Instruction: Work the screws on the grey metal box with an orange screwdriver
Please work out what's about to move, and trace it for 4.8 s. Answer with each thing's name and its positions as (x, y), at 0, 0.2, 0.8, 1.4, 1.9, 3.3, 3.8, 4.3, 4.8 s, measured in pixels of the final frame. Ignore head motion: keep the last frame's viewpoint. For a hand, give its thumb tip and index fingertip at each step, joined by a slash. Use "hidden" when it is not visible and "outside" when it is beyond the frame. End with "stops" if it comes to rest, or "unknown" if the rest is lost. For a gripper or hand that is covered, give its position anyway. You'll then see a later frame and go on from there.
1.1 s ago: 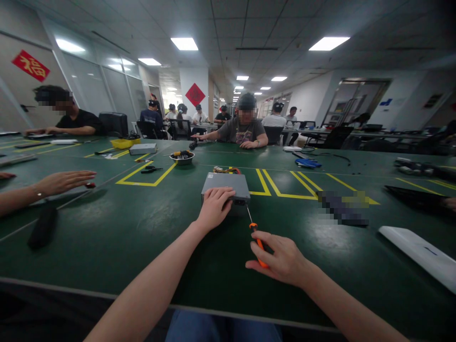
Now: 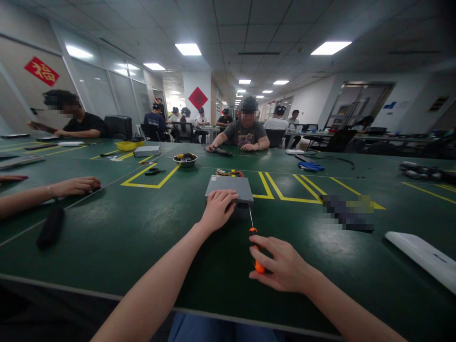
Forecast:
orange and black screwdriver: (256, 244) (253, 242) (257, 242) (259, 243) (256, 241) (246, 238) (237, 240) (241, 238) (240, 238)
right hand: (248, 272)/(245, 252) (249, 270)/(241, 250) (249, 269)/(249, 250) (254, 268)/(248, 248) (252, 269)/(245, 245) (241, 264)/(238, 246) (234, 269)/(228, 251) (237, 269)/(229, 248) (233, 269)/(228, 251)

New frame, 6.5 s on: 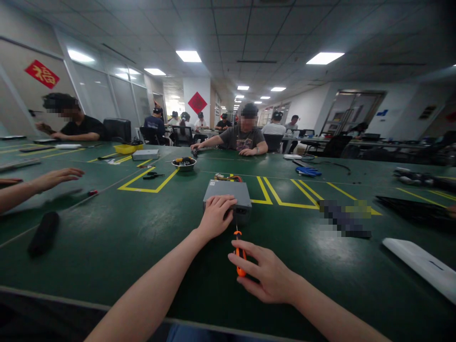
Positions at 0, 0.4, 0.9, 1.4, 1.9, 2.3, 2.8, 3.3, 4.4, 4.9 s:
left hand: (225, 210)/(232, 202) (224, 210)/(232, 202) (224, 210)/(232, 202) (225, 210)/(232, 202) (224, 210)/(232, 202) (224, 210)/(232, 202) (225, 211)/(232, 202) (228, 214)/(234, 206) (226, 212)/(234, 201) (229, 213)/(230, 213)
right hand: (237, 279)/(225, 258) (234, 279)/(232, 259) (235, 280)/(232, 258) (236, 281)/(233, 256) (234, 276)/(229, 259) (235, 273)/(236, 263) (236, 272)/(233, 266) (239, 268)/(238, 259) (243, 261)/(235, 257) (239, 260)/(237, 253)

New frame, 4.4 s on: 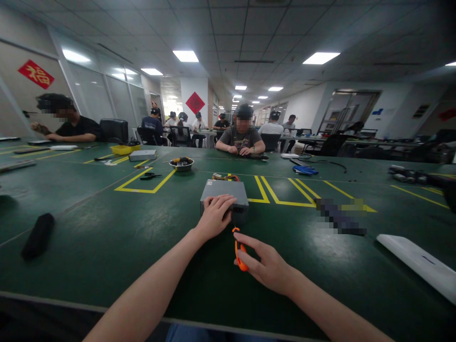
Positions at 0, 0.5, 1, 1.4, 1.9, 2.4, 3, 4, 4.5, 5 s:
orange and black screwdriver: (238, 242) (241, 241) (240, 241) (238, 243) (241, 243) (240, 245) (236, 246) (241, 244) (250, 243) (260, 243)
left hand: (223, 211)/(231, 200) (225, 212)/(227, 212) (223, 211)/(228, 210) (222, 208)/(228, 200) stops
right hand: (239, 259)/(231, 255) (235, 258)/(233, 252) (237, 259)/(230, 251) (235, 258)/(228, 248) (233, 258)/(232, 249) (231, 265)/(231, 251) (232, 266)/(225, 253) (234, 262)/(232, 249) (246, 254)/(242, 248) (254, 251)/(250, 247)

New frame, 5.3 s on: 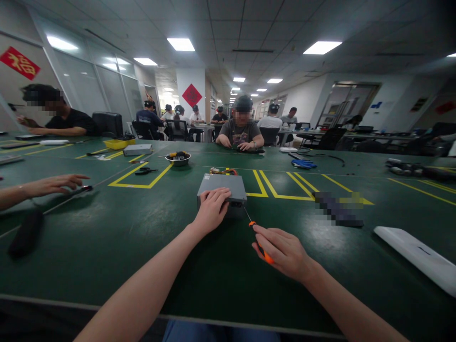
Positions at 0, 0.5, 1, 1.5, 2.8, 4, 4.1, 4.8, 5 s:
orange and black screwdriver: (258, 237) (253, 238) (254, 240) (252, 240) (247, 240) (250, 239) stops
right hand: (252, 245)/(249, 241) (248, 260)/(244, 245) (244, 258)/(243, 249) (244, 266)/(245, 251) (243, 270)/(236, 248) (244, 271)/(238, 251) (246, 268)/(242, 248) stops

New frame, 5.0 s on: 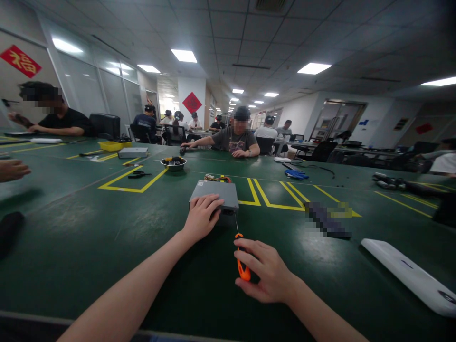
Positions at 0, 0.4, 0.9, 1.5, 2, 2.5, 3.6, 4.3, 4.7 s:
right hand: (234, 281)/(229, 258) (231, 283)/(227, 259) (233, 287)/(227, 259) (231, 280)/(224, 258) (231, 283)/(223, 257) (230, 279)/(222, 259) (228, 280)/(229, 257) (229, 280)/(221, 259) (234, 265)/(228, 255)

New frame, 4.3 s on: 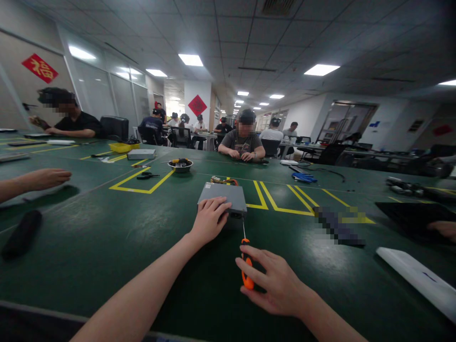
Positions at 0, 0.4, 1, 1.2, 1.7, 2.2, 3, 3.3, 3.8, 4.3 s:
orange and black screwdriver: (246, 255) (246, 253) (252, 248) (252, 249) (251, 249) (254, 252) (242, 245) (239, 246) stops
left hand: (219, 213)/(226, 205) (220, 213)/(226, 205) (220, 212)/(226, 205) (220, 213)/(226, 205) (220, 212)/(225, 205) (219, 213)/(225, 204) (219, 213)/(224, 204) (222, 217)/(227, 209) (225, 220)/(228, 221) (224, 219)/(230, 218)
right hand: (240, 285)/(232, 263) (244, 269)/(238, 259) (244, 264)/(235, 260) (248, 266)/(237, 260) (247, 258)/(242, 260) (241, 255)/(240, 248) (233, 251)/(230, 244) (229, 248)/(227, 242) (233, 274)/(219, 266) (230, 268)/(223, 266)

